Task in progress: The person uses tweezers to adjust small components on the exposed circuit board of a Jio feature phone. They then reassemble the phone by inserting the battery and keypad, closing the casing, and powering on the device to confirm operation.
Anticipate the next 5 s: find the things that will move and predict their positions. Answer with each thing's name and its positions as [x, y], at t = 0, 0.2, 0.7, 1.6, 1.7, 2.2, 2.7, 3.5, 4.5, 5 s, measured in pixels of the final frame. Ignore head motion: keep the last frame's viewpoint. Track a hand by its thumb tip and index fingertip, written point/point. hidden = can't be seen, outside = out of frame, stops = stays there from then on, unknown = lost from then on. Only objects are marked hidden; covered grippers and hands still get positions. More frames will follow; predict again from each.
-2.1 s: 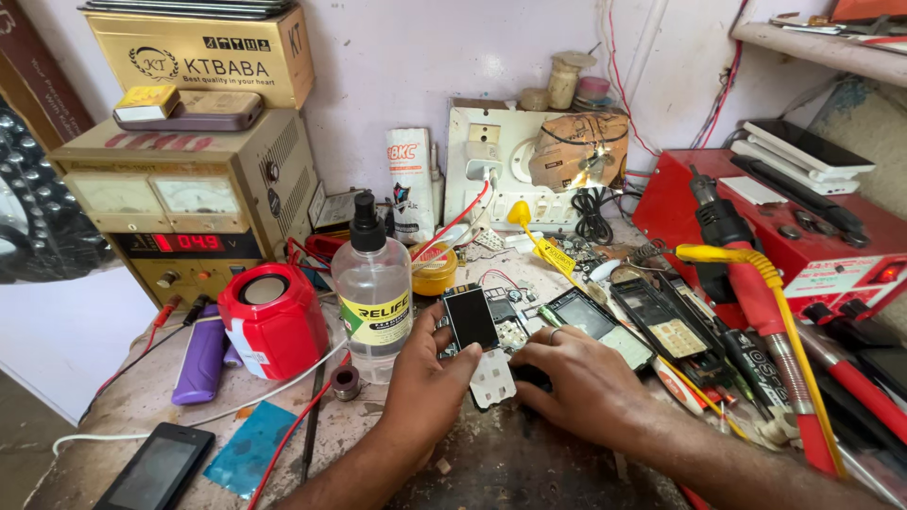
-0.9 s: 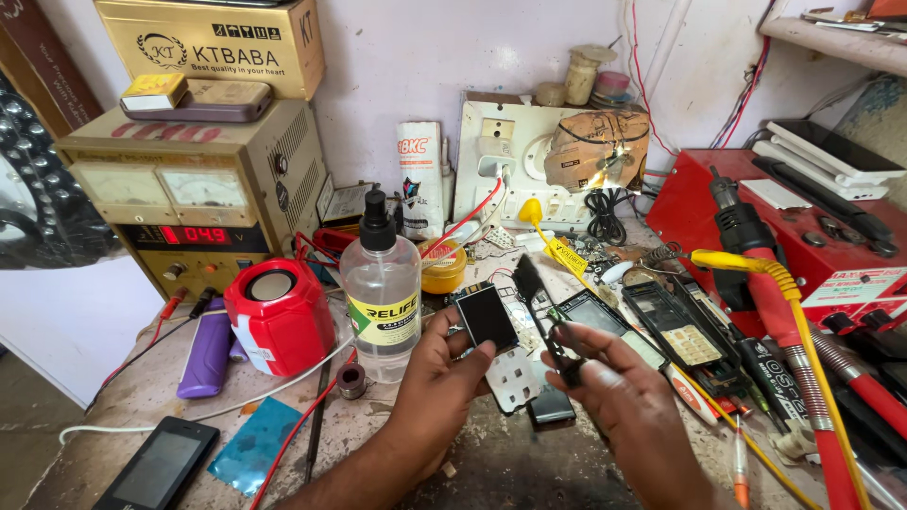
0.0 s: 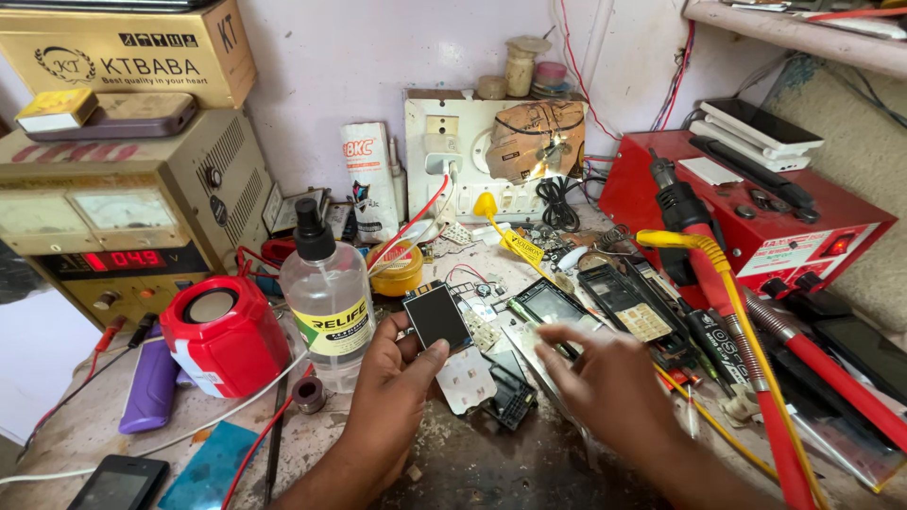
phone circuit board with screen: [448, 347] [434, 358] [406, 353] [550, 353] [553, 357] [543, 362] [554, 362] [530, 400] [509, 373] [501, 364]
phone front casing with keypad: [561, 317] [556, 332] [488, 398] [505, 399] [510, 402] [493, 386] [498, 399] [520, 412] [510, 375] [501, 366]
left hand: [442, 343]/[431, 316] [422, 349]/[417, 325] [398, 354]/[398, 321] [480, 420]/[455, 310] [491, 427]/[462, 319] [492, 382]/[471, 325] [461, 319]/[489, 325] [494, 333]/[508, 353] [505, 342]/[490, 292] [495, 350]/[491, 330]
right hand: [546, 367]/[546, 344] [556, 375]/[575, 320] [493, 449]/[512, 378] [608, 341]/[560, 354] [604, 340]/[563, 361] [589, 343]/[556, 369] [611, 357]/[563, 381] [558, 462]/[528, 404] [534, 461]/[542, 356] [560, 394]/[539, 380]

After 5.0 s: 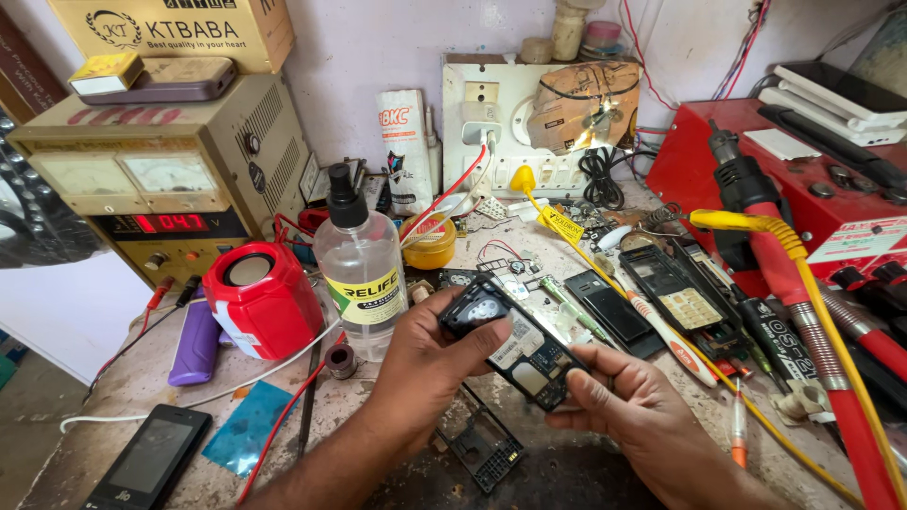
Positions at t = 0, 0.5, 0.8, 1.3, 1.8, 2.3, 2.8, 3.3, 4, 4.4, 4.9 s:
phone circuit board with screen: [513, 344] [534, 356] [540, 360] [547, 358] [533, 351] [503, 340] [481, 326] [503, 361] [525, 370] [537, 368] [539, 355]
black inner phone frame: [478, 438] [478, 438] [478, 438] [478, 438] [478, 438] [477, 450] [614, 346] [508, 356] [528, 367] [538, 364] [542, 355]
phone front casing with keypad: [512, 346] [531, 356] [540, 360] [547, 358] [532, 353] [503, 342] [479, 330] [499, 369] [528, 373] [541, 370] [542, 357]
left hand: [504, 328]/[502, 306] [503, 347]/[503, 327] [518, 356]/[521, 331] [524, 356]/[524, 330] [486, 345]/[500, 322] [438, 318]/[471, 313] [411, 310]/[434, 296] [450, 315]/[484, 323] [482, 333]/[500, 332] [491, 336]/[513, 327] [498, 338]/[520, 319]
right hand: [577, 380]/[555, 363] [649, 331]/[584, 335] [628, 347]/[584, 346] [611, 364]/[582, 332] [605, 376]/[588, 336] outside/[490, 409] [673, 379]/[653, 342] [565, 408]/[529, 380] [574, 422]/[574, 324] [585, 418]/[587, 318] [587, 406]/[592, 323]

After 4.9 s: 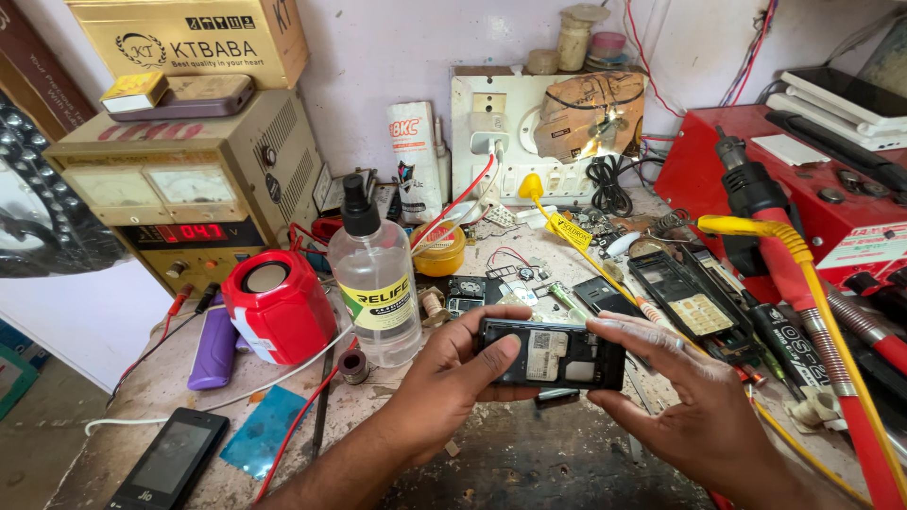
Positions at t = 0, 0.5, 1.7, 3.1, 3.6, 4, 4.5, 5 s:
phone circuit board with screen: [548, 354] [550, 355] [552, 342] [501, 371] [506, 379] [507, 381] hidden hidden
black inner phone frame: [551, 356] [550, 355] [542, 340] [498, 373] [504, 382] [509, 382] [514, 382] [521, 391]
phone front casing with keypad: [551, 356] [553, 355] [552, 343] [500, 377] [504, 385] [507, 387] [512, 388] [523, 399]
black phone battery: [602, 297] [602, 297] [602, 297] [605, 311] [610, 316] [588, 335] [515, 398] [533, 413]
left hand: [509, 337]/[529, 319] [510, 337]/[531, 324] [513, 340]/[521, 314] [488, 342]/[484, 322] [491, 354]/[488, 323] [481, 344]/[491, 327] [487, 345]/[496, 326] [494, 349]/[509, 341]
right hand: [597, 404]/[601, 323] [605, 379]/[595, 312] [607, 385]/[583, 334] [617, 354]/[622, 312] [627, 362]/[574, 296] [594, 332]/[580, 308] [515, 394]/[506, 359] [539, 422]/[519, 354]

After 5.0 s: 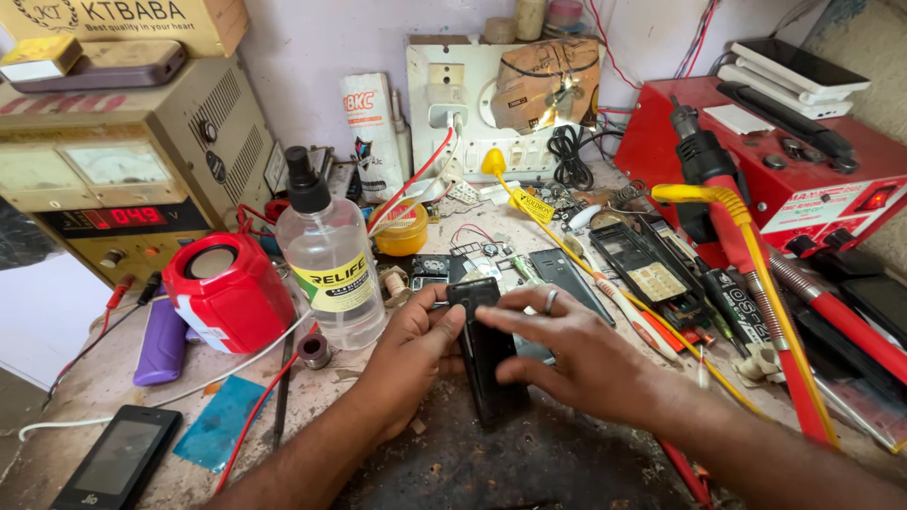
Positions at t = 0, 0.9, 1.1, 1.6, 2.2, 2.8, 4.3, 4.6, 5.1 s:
phone front casing with keypad: [488, 354] [496, 357] [494, 355] [492, 357] [491, 361] [483, 350] [481, 333] [483, 352] [577, 309]
black phone battery: [495, 361] [510, 315] [489, 361] [490, 363] [495, 375] [491, 360] hidden hidden hidden
dark phone back cover with camera cutout: [567, 285] [567, 285] [567, 285] [567, 285] [567, 285] [580, 295] [472, 326] [467, 360] [567, 338]
black Jio feature phone: [115, 463] [115, 463] [115, 463] [115, 463] [115, 463] [115, 463] [115, 463] [115, 463] [74, 482]
left hand: [458, 308]/[473, 300] [462, 308]/[479, 299] [466, 310]/[484, 301] [464, 309]/[480, 299] [470, 314]/[479, 305] [475, 319]/[471, 299] [468, 309]/[459, 261] [458, 314]/[467, 304] [209, 400]/[214, 366]
right hand: [502, 372]/[481, 309] [526, 302]/[508, 281] [500, 354]/[489, 320] [497, 413]/[485, 324] [497, 440]/[491, 340] [580, 318]/[588, 290] [501, 382]/[481, 348] [508, 401]/[488, 372] [573, 350]/[603, 330]

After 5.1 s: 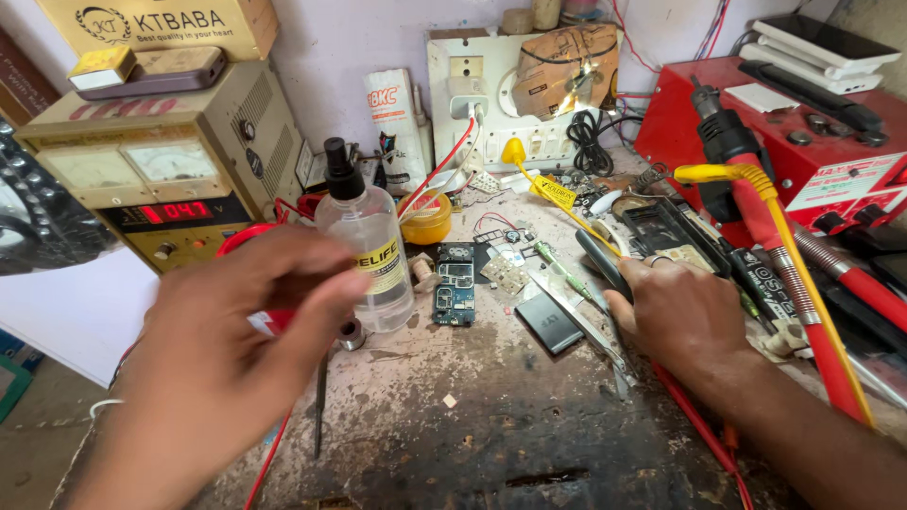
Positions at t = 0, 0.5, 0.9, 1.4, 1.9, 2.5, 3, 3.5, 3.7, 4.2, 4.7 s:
black Jio feature phone: [208, 396] [182, 408] [243, 359] [488, 323] [463, 307] [423, 302] [435, 296] [479, 311] [494, 311] [498, 319] [498, 321]
black phone battery: hidden hidden hidden [496, 332] [504, 319] [509, 348] [513, 373] stops
left hand: [335, 300]/[332, 280] [217, 419]/[155, 400] [256, 363]/[229, 349] [454, 288]/[511, 305] [433, 282]/[477, 291] [381, 284]/[439, 278] [435, 307]/[419, 255] [502, 343]/[468, 273] [445, 309]/[486, 275] [501, 343]/[498, 285] [496, 345]/[495, 286]
right hand: [606, 295]/[633, 278] [489, 392]/[484, 375] [513, 395]/[499, 372] [501, 391]/[515, 300] [510, 331]/[527, 304] [454, 400]/[444, 387] [501, 319]/[500, 321] [531, 275]/[526, 278] [531, 276]/[526, 276] [502, 302]/[508, 289] [497, 307]/[498, 288]

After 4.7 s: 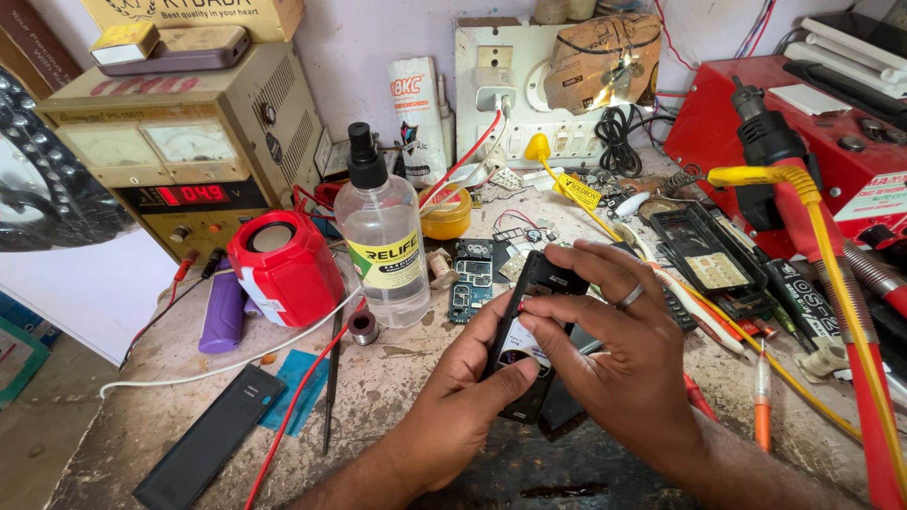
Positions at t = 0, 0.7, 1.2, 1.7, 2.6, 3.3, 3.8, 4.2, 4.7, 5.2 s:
black Jio feature phone: [531, 337] [526, 326] [517, 331] [489, 314] [487, 308] [535, 340] [534, 354] [512, 371] [528, 386] [527, 386]
black phone battery: [560, 412] [560, 412] [560, 412] [560, 412] [544, 326] [542, 331] hidden hidden hidden hidden
left hand: [529, 366]/[527, 295] [531, 363]/[521, 280] [514, 356]/[513, 285] [491, 334]/[482, 272] [453, 311]/[468, 265] [546, 351]/[551, 294] [474, 348]/[505, 274] [457, 327]/[477, 289] [509, 321]/[507, 292] [503, 319]/[503, 297]
right hand: [533, 322]/[537, 300] [543, 332]/[527, 291] [547, 344]/[514, 296] [572, 379]/[541, 325] [568, 347]/[546, 306] [542, 338]/[561, 312] [569, 362]/[532, 313] [548, 390]/[517, 332] [550, 407]/[514, 355] [555, 408]/[521, 354]

